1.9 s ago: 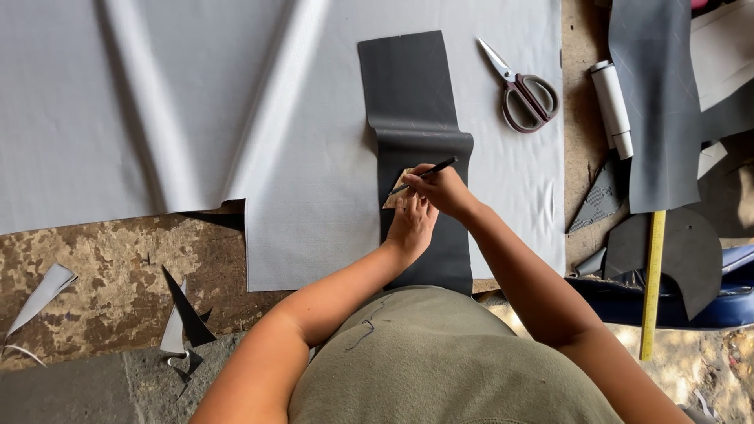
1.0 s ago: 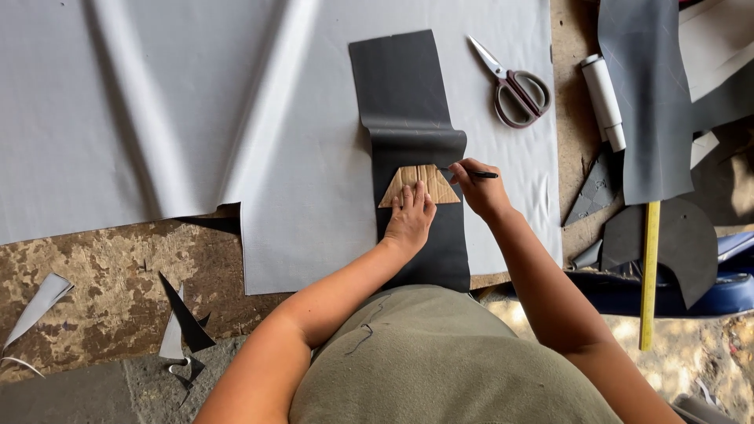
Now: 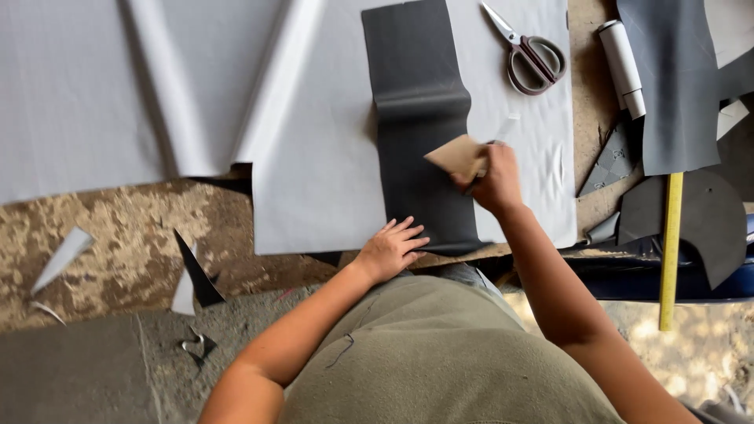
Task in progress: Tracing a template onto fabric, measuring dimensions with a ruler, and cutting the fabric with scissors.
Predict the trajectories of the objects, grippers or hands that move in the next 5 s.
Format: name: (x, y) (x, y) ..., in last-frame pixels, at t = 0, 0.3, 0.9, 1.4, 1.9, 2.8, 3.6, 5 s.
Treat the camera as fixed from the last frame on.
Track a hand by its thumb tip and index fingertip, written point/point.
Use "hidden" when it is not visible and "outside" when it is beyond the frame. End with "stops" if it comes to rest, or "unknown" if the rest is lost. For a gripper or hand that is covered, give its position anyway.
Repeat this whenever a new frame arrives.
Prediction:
black pen: (485, 165) (618, 158) (493, 182) (472, 104) (511, 41) (700, 33) (672, 62) (720, 8)
brown cardboard template: (457, 158) (601, 158) (494, 197) (472, 116) (507, 41) (538, 113) stops
black rectangular fabric strip: (423, 127) (429, 154) (425, 156) (423, 158) (418, 157) (424, 157) (424, 157) outside
left hand: (422, 255)/(429, 241) (424, 280)/(433, 275) (445, 288)/(442, 272) (432, 278)/(426, 254) (423, 283)/(421, 254) (429, 272)/(422, 255) (415, 249)/(394, 230) (466, 250)/(453, 208)
right hand: (454, 178)/(478, 153) (566, 172)/(605, 155) (488, 201)/(489, 190) (471, 115)/(469, 109) (496, 57)/(503, 37) (673, 43)/(695, 29) (655, 79)/(656, 59) (681, 31)/(705, 9)

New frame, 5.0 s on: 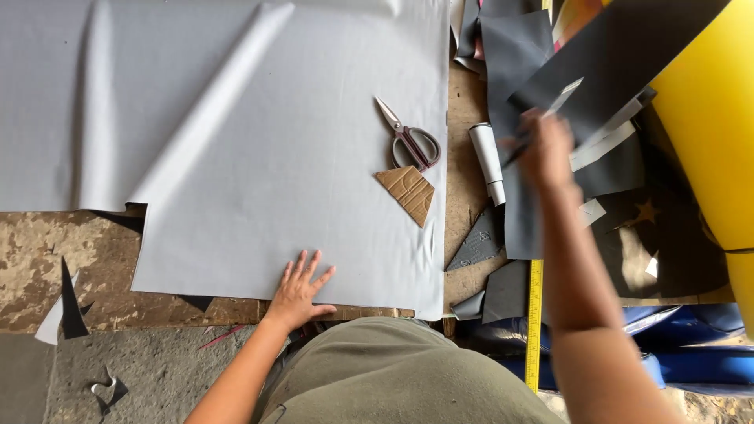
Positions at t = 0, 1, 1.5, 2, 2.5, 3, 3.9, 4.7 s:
black pen: (536, 126) (663, 257) (523, 239) (526, 303) (531, 384) (340, 353) outside outside
brown cardboard template: (408, 192) (636, 237) (634, 237) hidden hidden hidden hidden hidden
black rectangular fabric strip: (613, 61) (586, 94) (586, 94) (586, 94) (586, 94) hidden hidden hidden
large light gray fabric sheet: (230, 130) (257, 150) (219, 156) (232, 198) (212, 184) stops
long yellow ruler: (535, 306) (535, 306) (535, 306) (535, 306) (501, 295) (280, 237) (232, 185) (232, 185)
black triangular fabric scrap: (71, 306) (71, 306) (71, 306) (71, 306) (35, 321) hidden hidden hidden
light gray triangular fabric scrap: (51, 323) (51, 323) (51, 323) (51, 323) (29, 338) hidden hidden hidden
left hand: (337, 312)/(334, 269) (337, 299)/(342, 281) (346, 324)/(352, 311) (368, 350)/(376, 336) (118, 294)/(98, 276) outside outside outside
right hand: (515, 140)/(522, 126) (642, 246)/(656, 245) (517, 240)/(535, 236) unknown

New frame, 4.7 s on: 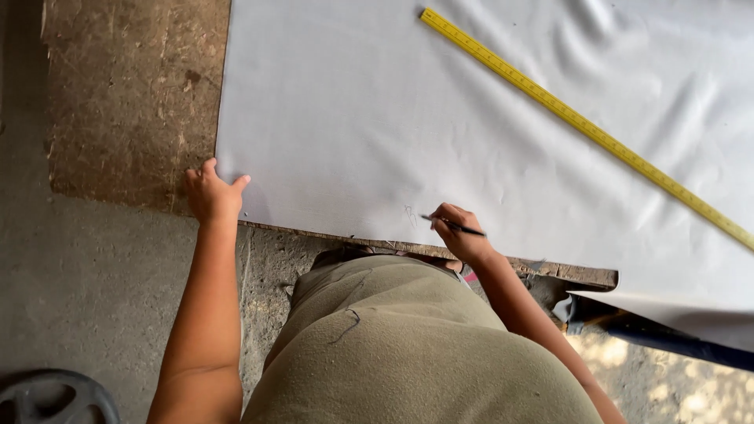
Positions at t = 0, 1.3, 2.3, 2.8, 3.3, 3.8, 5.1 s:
black pen: (455, 225) (478, 231) (499, 227) (621, 194) (625, 190) (650, 150) (644, 65)
large light gray fabric sheet: (501, 135) (498, 131) (495, 134) (509, 128) (518, 108) stops
long yellow ruler: (589, 130) (589, 130) (589, 130) (589, 130) (579, 178) (604, 134) (473, 55)
left hand: (246, 177)/(213, 162) (227, 184)/(205, 175) (225, 191)/(203, 181) (268, 197)/(241, 179) (435, 222)/(431, 206) (392, 182)/(386, 174) outside
right hand: (436, 222)/(434, 226) (461, 226)/(456, 229) (484, 219)/(485, 222) (609, 180)/(621, 178) (604, 185)/(619, 172) (629, 142)/(638, 135) (640, 32)/(641, 23)

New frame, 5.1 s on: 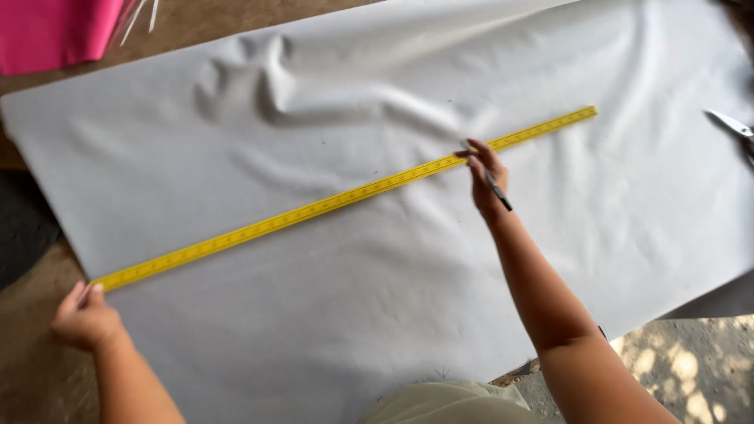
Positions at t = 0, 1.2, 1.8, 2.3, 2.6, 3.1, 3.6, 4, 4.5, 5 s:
black pen: (489, 178) (467, 228) outside (510, 343) (443, 347) (351, 365) (269, 358) (354, 313) (592, 243) (558, 261)
long yellow ruler: (348, 198) (376, 213) outside outside outside outside outside outside outside outside
left hand: (97, 284)/(80, 277) (305, 252)/(303, 248) outside outside outside outside outside outside outside outside
right hand: (467, 155)/(464, 141) (437, 231)/(449, 209) outside (476, 339)/(448, 332) (393, 356)/(388, 359) (313, 389)/(314, 388) (260, 381)/(256, 380) (332, 327)/(320, 327) (561, 242)/(547, 245) (531, 270)/(525, 272)

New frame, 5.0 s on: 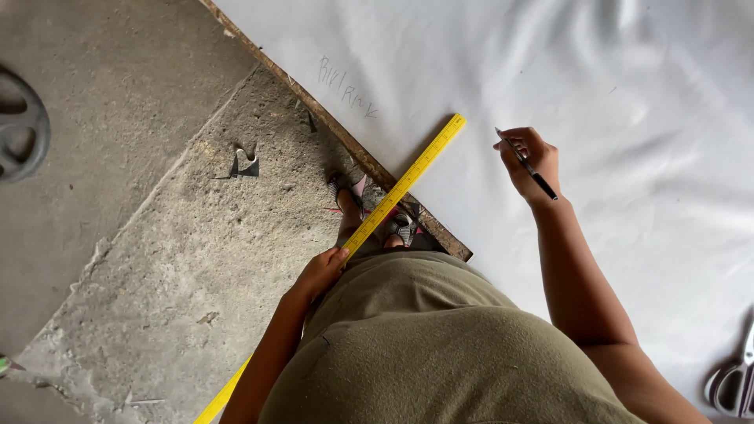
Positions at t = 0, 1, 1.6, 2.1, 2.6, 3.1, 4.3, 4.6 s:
black pen: (527, 165) (442, 167) (506, 80) (513, 76) (511, 79) (573, 49) (654, 1) outside
long yellow ruler: (333, 261) (358, 237) (372, 191) (376, 185) (376, 185) (376, 188) (264, 83) (215, 33)
left hand: (349, 250)/(349, 263) (365, 225)/(363, 246) (376, 186)/(375, 194) (382, 182)/(383, 189) (384, 181)/(384, 188) (385, 182)/(385, 188) (265, 76)/(270, 86) (223, 24)/(231, 35)
right hand: (504, 146)/(501, 138) (424, 156)/(429, 146) (481, 79)/(502, 61) (487, 73)/(506, 60) (486, 75)/(504, 63) (549, 48)/(541, 52) outside outside

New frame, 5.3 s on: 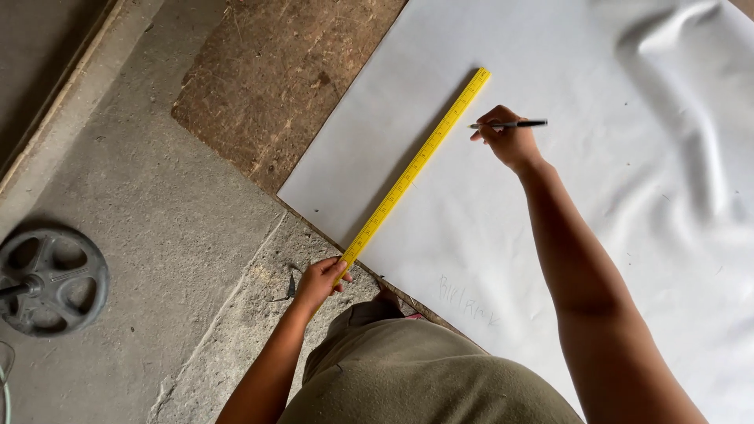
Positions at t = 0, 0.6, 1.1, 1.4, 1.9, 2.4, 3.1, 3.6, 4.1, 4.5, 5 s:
black pen: (510, 124) (485, 106) (517, 53) (553, 168) (608, 353) (623, 389) (655, 381) (682, 371) (434, 171) (537, 266) (703, 404)
long yellow ruler: (342, 265) (342, 253) (343, 255) (378, 212) (698, 242) (666, 242) (576, 311) (568, 281) (581, 273) (581, 273) (593, 277)
left hand: (345, 262)/(345, 260) (347, 262)/(347, 262) (345, 266)/(349, 268) (346, 235)/(352, 235) (673, 155)/(651, 138) (628, 119)/(605, 102) (406, 198)/(375, 168) (415, 193)/(386, 166) (423, 202)/(393, 171) (422, 201)/(393, 173) (435, 183)/(399, 154)
right hand: (483, 131)/(479, 124) (468, 121)/(466, 126) (511, 66)/(503, 69) (545, 148)/(538, 146) (553, 355)/(616, 305) (572, 388)/(624, 343) (622, 368)/(642, 354) (648, 354)/(672, 345) (422, 170)/(414, 163) (529, 262)/(521, 260) (686, 386)/(695, 384)

